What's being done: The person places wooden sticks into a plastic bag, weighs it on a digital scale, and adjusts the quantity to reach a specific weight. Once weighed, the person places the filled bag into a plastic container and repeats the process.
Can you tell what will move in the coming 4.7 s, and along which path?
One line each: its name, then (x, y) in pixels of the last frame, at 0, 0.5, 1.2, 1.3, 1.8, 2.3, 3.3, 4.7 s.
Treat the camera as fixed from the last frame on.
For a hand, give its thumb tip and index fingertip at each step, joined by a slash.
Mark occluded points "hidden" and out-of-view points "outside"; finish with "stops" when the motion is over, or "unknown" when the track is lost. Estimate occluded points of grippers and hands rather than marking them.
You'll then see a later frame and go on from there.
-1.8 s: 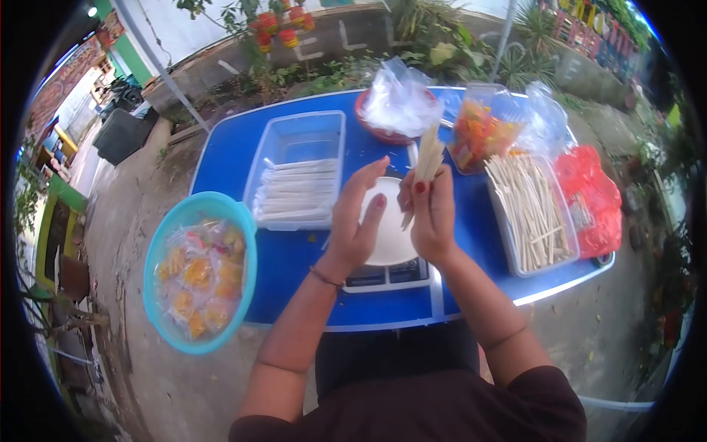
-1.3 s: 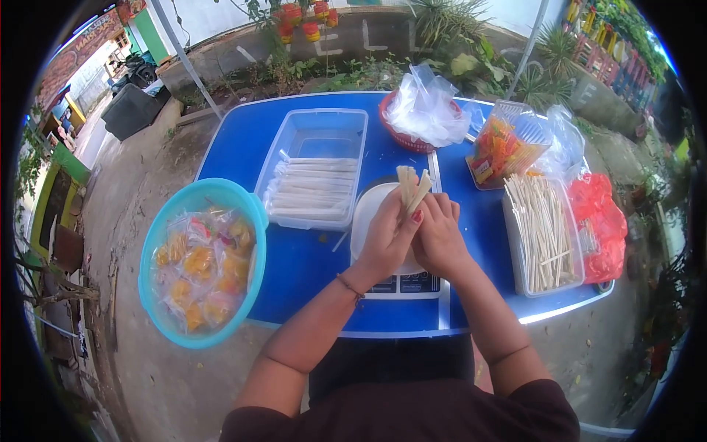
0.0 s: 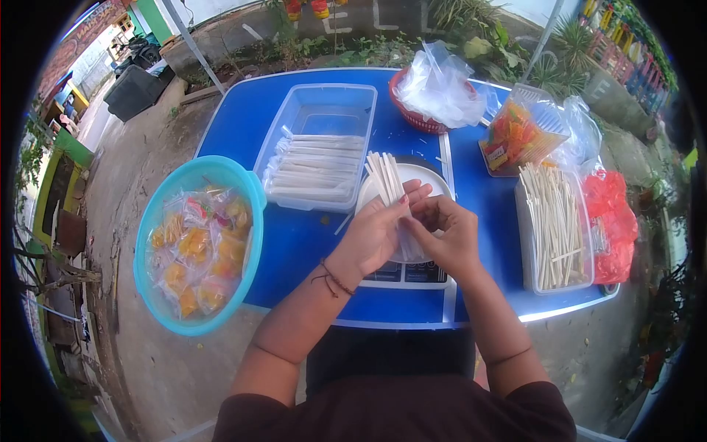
bundle of pale wooden sticks: (394, 203) (390, 205) (381, 197) (385, 199) (392, 203) (385, 202) (385, 200) (394, 204)
left hand: (404, 200)/(419, 183) (400, 198)/(410, 180) (395, 192)/(398, 173) (401, 196)/(405, 175) (405, 202)/(408, 178) (399, 195)/(399, 174) (390, 191)/(401, 171) (402, 201)/(414, 179)
right hand: (408, 220)/(415, 211) (416, 216)/(418, 207) (420, 213)/(426, 215) (412, 223)/(421, 225) (411, 221)/(420, 221) (424, 212)/(429, 216) (394, 266)/(422, 229) (420, 215)/(423, 216)

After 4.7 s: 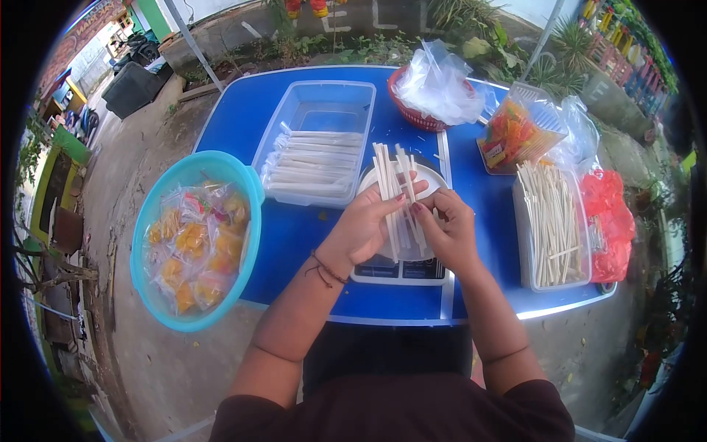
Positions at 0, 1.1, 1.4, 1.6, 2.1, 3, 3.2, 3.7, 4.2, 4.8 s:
bundle of pale wooden sticks: (392, 200) (392, 199) (383, 198) (372, 193) (385, 196) (388, 196) (386, 197) stops
left hand: (400, 196)/(412, 175) (401, 194)/(415, 175) (394, 188)/(406, 170) (378, 177)/(389, 160) (395, 188)/(406, 168) (402, 195)/(407, 171) (401, 193)/(406, 170) (391, 186)/(393, 166) (396, 191)/(402, 169) (392, 187)/(402, 168)
right hand: (418, 210)/(421, 211) (412, 217)/(417, 217) (422, 209)/(426, 214) (430, 204)/(437, 212) (406, 221)/(415, 225) (416, 217)/(422, 220) (419, 213)/(423, 216) (430, 203)/(436, 209) (412, 220)/(420, 221) (419, 215)/(425, 218)

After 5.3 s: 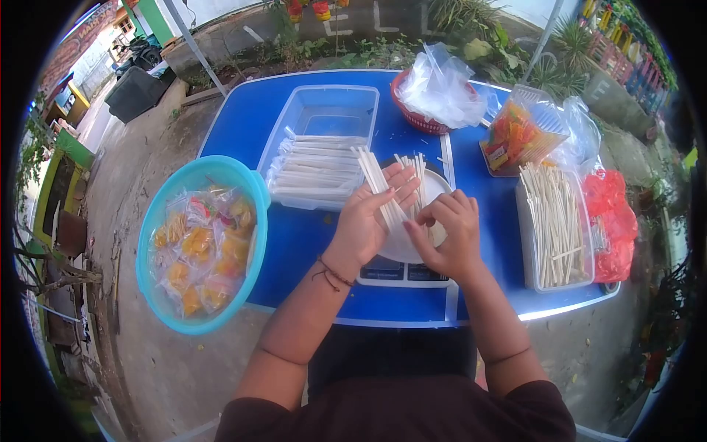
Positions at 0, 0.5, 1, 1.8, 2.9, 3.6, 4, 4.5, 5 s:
bundle of pale wooden sticks: (381, 192) (389, 194) (387, 201) (375, 197) (381, 201) (383, 200) (391, 203) (382, 201) (423, 201)
left hand: (390, 188)/(400, 166) (405, 192)/(410, 172) (402, 193)/(408, 171) (380, 183)/(389, 164) (382, 177)/(399, 160) (388, 179)/(406, 162) (398, 186)/(413, 171) (393, 185)/(402, 167) (369, 170)/(390, 167)
right hand: (414, 223)/(427, 227) (413, 224)/(421, 226) (418, 218)/(425, 223) (431, 207)/(439, 213) (423, 213)/(431, 222) (420, 216)/(428, 224) (415, 223)/(422, 229) (428, 214)/(437, 222) (393, 257)/(411, 236)

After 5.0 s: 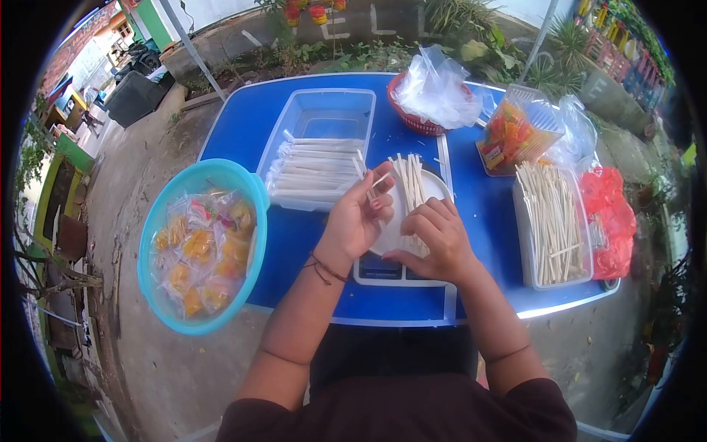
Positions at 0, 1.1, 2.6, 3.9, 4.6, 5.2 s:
small clear plastic bag: hidden hidden (456, 95) (412, 243) (402, 252) (388, 261)
left hand: (366, 171)/(387, 168) (536, 239)/(540, 208) (429, 167)/(428, 142) (420, 253)/(419, 237) (410, 256)/(403, 244) (402, 268)/(383, 257)
right hand: (391, 256)/(408, 235) (558, 220)/(559, 216) (455, 100)/(459, 98) (444, 220)/(446, 207) (434, 217)/(439, 201) (429, 247)/(421, 239)

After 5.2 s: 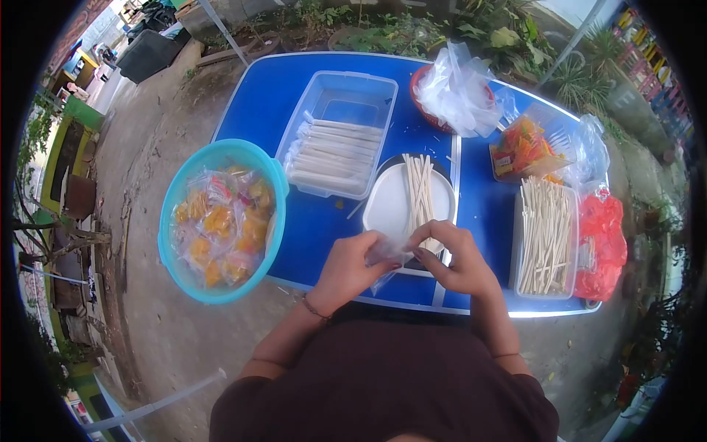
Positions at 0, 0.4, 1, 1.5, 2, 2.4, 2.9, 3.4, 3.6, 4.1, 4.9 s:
small clear plastic bag: (390, 257) (402, 263) (403, 264) (391, 242) (389, 233) (399, 227) (410, 233) (415, 235) stops
few pale wooden sticks: hidden hidden hidden hidden hidden (426, 189) (438, 208) (505, 182) (494, 186) (507, 188) (446, 203)
left hand: (401, 264)/(386, 251) (408, 276)/(404, 257) (409, 278)/(408, 255) (395, 247)/(396, 244) (392, 228)/(396, 227) (398, 213)/(405, 210) (415, 224)/(422, 220) (415, 259)/(412, 245) (420, 262)/(416, 246) (421, 260)/(418, 244) (410, 232)/(423, 236)
right hand: (426, 253)/(420, 246) (440, 246)/(436, 226) (425, 255)/(427, 237) (429, 200)/(443, 205) (425, 201)/(434, 207) (430, 200)/(436, 203) (433, 220)/(435, 215) (495, 188)/(493, 185) (484, 194)/(483, 190) (502, 191)/(498, 189) (449, 202)/(450, 182)

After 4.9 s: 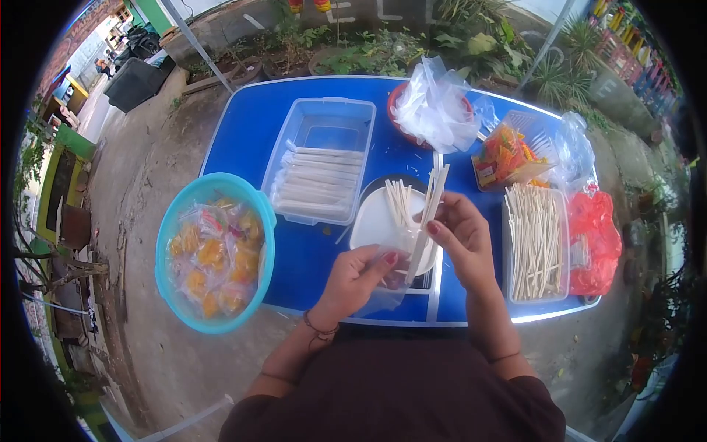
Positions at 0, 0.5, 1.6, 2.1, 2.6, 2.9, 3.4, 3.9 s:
small clear plastic bag: (402, 254) (403, 261) (417, 242) (378, 251) (362, 239) (363, 239) (375, 238) (382, 249)
few pale wooden sticks: (426, 224) (420, 244) (433, 260) (402, 255) (381, 241) (382, 242) (396, 241) (398, 254)
few pale wooden sticks: hidden hidden hidden hidden hidden hidden (407, 219) (453, 185)
left hand: (393, 255)/(407, 257) (401, 271)/(409, 257) (410, 298)/(414, 279) (391, 271)/(393, 261) (373, 254)/(377, 250) (372, 245)/(380, 244) (387, 243)/(396, 238) (390, 267)/(389, 261)
right hand: (429, 223)/(429, 203) (423, 230)/(428, 186) (452, 215)/(453, 205) (442, 231)/(440, 202) (406, 227)/(417, 228) (410, 227)/(418, 231) (406, 232)/(412, 235) (440, 204)/(443, 206)

